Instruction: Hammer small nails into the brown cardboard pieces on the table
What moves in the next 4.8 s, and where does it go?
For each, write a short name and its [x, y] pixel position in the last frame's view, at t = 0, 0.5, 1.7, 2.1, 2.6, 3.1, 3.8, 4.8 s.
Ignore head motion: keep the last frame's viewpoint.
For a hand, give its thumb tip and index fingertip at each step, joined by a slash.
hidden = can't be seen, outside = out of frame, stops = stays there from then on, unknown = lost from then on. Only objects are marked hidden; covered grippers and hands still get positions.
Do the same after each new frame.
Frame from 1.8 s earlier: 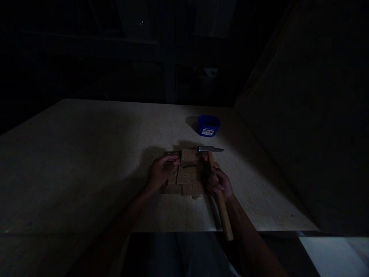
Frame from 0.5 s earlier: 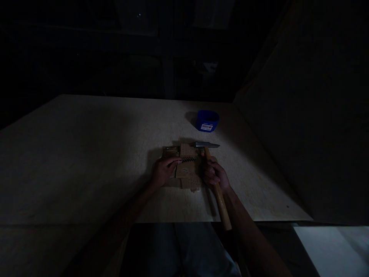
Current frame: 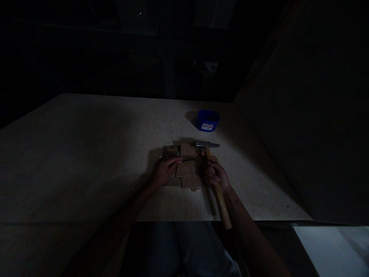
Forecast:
wooden-handled hammer: [216, 182] [215, 182] [208, 188] [208, 187] [214, 181] [216, 180] [216, 181] [256, 225]
left hand: [180, 161]/[183, 160] [180, 162]/[179, 153] [180, 164]/[180, 157] [180, 164]/[180, 157] [180, 162]/[183, 158] [188, 162]/[187, 160] [187, 162]/[186, 159] unknown
right hand: [209, 163]/[204, 155] [208, 163]/[203, 155] [192, 173]/[185, 163] [191, 170]/[185, 161] [206, 159]/[201, 155] [213, 158]/[208, 153] [212, 158]/[208, 154] [249, 191]/[236, 179]

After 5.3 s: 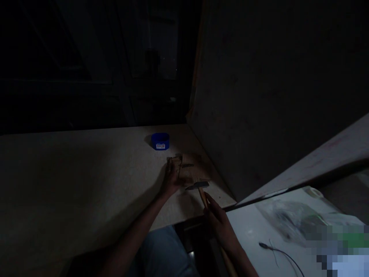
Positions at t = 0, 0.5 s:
wooden-handled hammer: [214, 225] [187, 226]
right hand: [205, 208]/[205, 194] [177, 205]/[174, 189]

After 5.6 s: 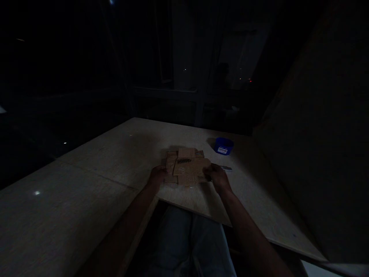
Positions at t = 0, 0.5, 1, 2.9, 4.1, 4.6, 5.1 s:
stack of brown cardboard pieces: [186, 167] [134, 185] stops
left hand: [169, 173]/[170, 171] [112, 198]/[110, 198] [141, 198]/[145, 190] [141, 196]/[140, 187] stops
right hand: [203, 170]/[204, 168] [154, 179]/[154, 176] [130, 184]/[133, 180] [135, 184]/[133, 187] [134, 186]/[133, 189] [142, 163]/[140, 162] unknown

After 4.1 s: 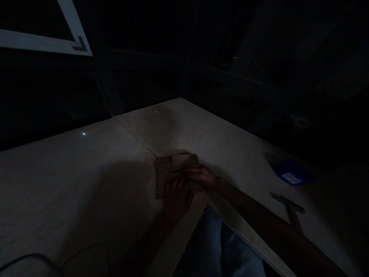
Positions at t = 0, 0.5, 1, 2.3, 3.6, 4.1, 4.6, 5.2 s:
right hand: [186, 177]/[183, 178] [193, 151]/[191, 150] unknown

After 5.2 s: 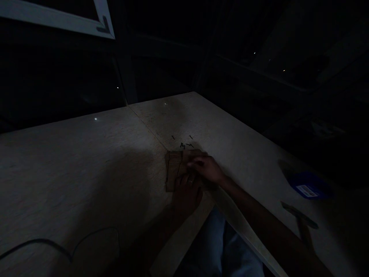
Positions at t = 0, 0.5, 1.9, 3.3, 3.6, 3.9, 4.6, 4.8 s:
wooden-handled hammer: [307, 241] [307, 241] hidden [208, 151] [209, 152] stops
stack of brown cardboard pieces: [189, 170] [189, 170] [189, 170] [189, 170] [189, 170] [185, 171] [188, 180] [209, 193]
left hand: [200, 188]/[201, 178] [201, 188]/[201, 178] [199, 186]/[202, 184] [197, 185]/[201, 182] [183, 176]/[184, 166] [176, 171]/[174, 173] [183, 184]/[177, 173] [204, 192]/[194, 179]

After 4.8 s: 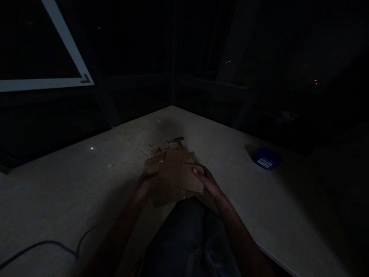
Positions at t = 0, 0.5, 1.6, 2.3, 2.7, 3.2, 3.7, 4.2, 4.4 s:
stack of brown cardboard pieces: [174, 177] [234, 191] [244, 197] stops
perforated cardboard strip: [176, 175] [236, 189] [243, 191] [244, 192] [246, 191] [264, 190] [286, 190] [285, 188] [282, 190]
cardboard piece with white label: hidden [246, 175] [255, 178] [255, 178] [255, 178] [248, 189] [244, 174] [241, 171] [243, 179]
left hand: [161, 173]/[160, 168] [225, 180]/[223, 168] [235, 195]/[235, 175] [234, 195]/[233, 175] [234, 194]/[232, 174] [236, 210]/[238, 186] [226, 180]/[225, 180] [224, 170]/[218, 169] [223, 170]/[218, 170]
right hand: [194, 169]/[192, 165] [253, 191]/[251, 199] [249, 193]/[251, 180] [259, 193]/[261, 187] [265, 193]/[265, 194] unknown

